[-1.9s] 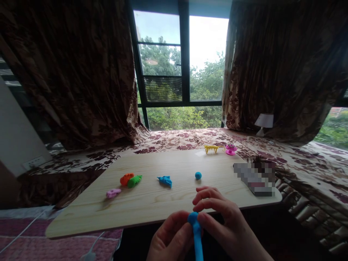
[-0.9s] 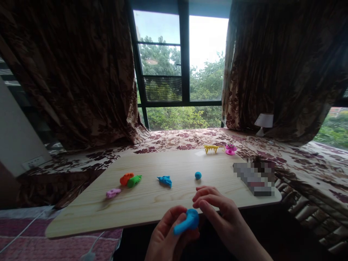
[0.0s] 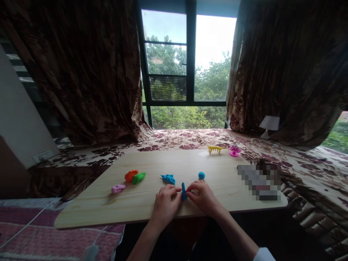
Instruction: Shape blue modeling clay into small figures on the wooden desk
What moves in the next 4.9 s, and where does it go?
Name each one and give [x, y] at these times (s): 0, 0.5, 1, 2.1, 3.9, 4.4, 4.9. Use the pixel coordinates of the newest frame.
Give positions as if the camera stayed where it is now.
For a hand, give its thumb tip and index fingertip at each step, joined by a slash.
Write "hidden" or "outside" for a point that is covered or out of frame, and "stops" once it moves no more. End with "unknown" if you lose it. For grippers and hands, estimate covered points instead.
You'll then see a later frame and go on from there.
small blue clay ball: [201, 175] [201, 175] [201, 175] hidden [195, 210] [199, 216] [196, 216]
left hand: [180, 192]/[183, 190] [183, 192]/[184, 192] [183, 192]/[184, 191] [186, 194]/[187, 195] [193, 217]/[193, 204] unknown
right hand: [188, 193]/[187, 194] [188, 190]/[187, 192] [188, 190]/[186, 193] [188, 182]/[179, 183] [196, 217]/[192, 202] [201, 226]/[196, 207] [204, 216]/[197, 204]

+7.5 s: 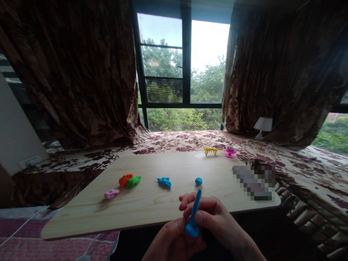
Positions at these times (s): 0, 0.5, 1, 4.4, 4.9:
blue clay stem with rounded base: [194, 217] [198, 220] [197, 218] [202, 221] [204, 221]
right hand: [197, 217]/[187, 218] [199, 224]/[191, 220] [204, 213]/[191, 214] [208, 215]/[201, 212] [210, 209]/[202, 208]

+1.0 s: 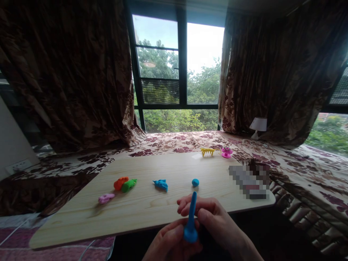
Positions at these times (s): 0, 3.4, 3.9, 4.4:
blue clay stem with rounded base: [191, 220] [197, 224] [198, 224] [188, 212]
right hand: [198, 216]/[186, 217] [202, 217]/[196, 214] [204, 211]/[197, 210] [205, 217]/[200, 203]

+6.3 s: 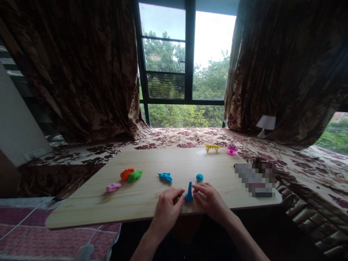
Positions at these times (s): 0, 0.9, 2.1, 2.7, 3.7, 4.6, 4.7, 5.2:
blue clay stem with rounded base: [189, 194] [188, 195] [183, 194] [184, 193] [182, 192] [185, 191] [185, 191] [185, 188]
left hand: [185, 194]/[188, 192] [186, 192]/[187, 194] [182, 189]/[184, 188] [183, 190]/[187, 190] [179, 192]/[182, 188] [184, 196]/[185, 193] [184, 195]/[185, 193] [186, 194]/[188, 191]
right hand: [195, 193]/[190, 189] [190, 197]/[187, 192] [187, 194]/[185, 190] [185, 193]/[183, 193] [192, 192]/[186, 190] [189, 192]/[184, 190] [189, 192]/[184, 191] [186, 191]/[186, 191]

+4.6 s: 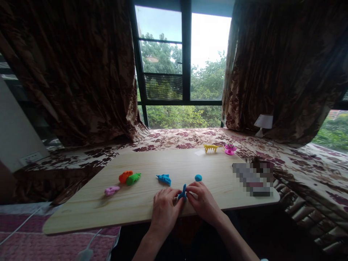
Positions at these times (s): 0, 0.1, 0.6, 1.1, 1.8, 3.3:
left hand: [182, 198]/[184, 194] [182, 196]/[184, 195] [185, 195]/[186, 192] [182, 197]/[184, 193] [181, 197]/[184, 195] [179, 204]/[181, 194]
right hand: [188, 194]/[183, 191] [188, 194]/[183, 192] [184, 193]/[184, 193] [186, 203]/[184, 200] [185, 199]/[183, 197] [183, 200]/[179, 196]

